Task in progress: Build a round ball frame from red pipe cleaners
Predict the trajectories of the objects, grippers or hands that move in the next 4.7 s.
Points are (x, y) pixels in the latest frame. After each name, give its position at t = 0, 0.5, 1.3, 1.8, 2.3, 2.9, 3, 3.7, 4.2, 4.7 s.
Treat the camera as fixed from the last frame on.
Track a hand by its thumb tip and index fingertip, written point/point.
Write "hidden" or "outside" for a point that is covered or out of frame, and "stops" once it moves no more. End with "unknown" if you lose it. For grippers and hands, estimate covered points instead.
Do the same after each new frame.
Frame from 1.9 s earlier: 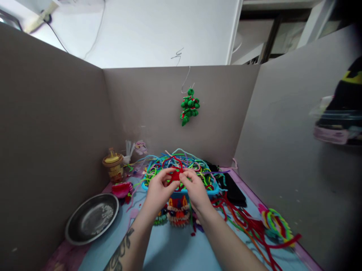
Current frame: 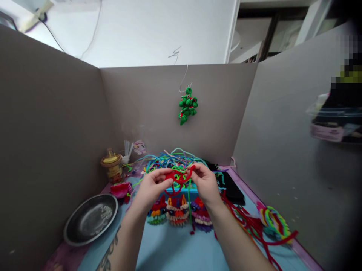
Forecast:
red and green pipe cleaner frame: (178, 178) (178, 178) (175, 173) (169, 169) (170, 173) (180, 178) (180, 179) (174, 172) (176, 172) (173, 170)
left hand: (174, 180)/(173, 172) (175, 180)/(174, 171) (174, 174)/(171, 166) (168, 171)/(163, 163) (171, 172)/(167, 165) (179, 178)/(178, 170) (179, 178)/(178, 171) (176, 175)/(170, 165) (176, 178)/(173, 168) (175, 175)/(169, 166)
right hand: (189, 170)/(189, 171) (184, 173)/(186, 173) (173, 181)/(180, 172) (174, 183)/(174, 184) (187, 215)/(180, 203) (184, 174)/(182, 175) (184, 174)/(183, 175) (179, 180)/(176, 173) (181, 178)/(180, 180) (180, 175)/(179, 179)

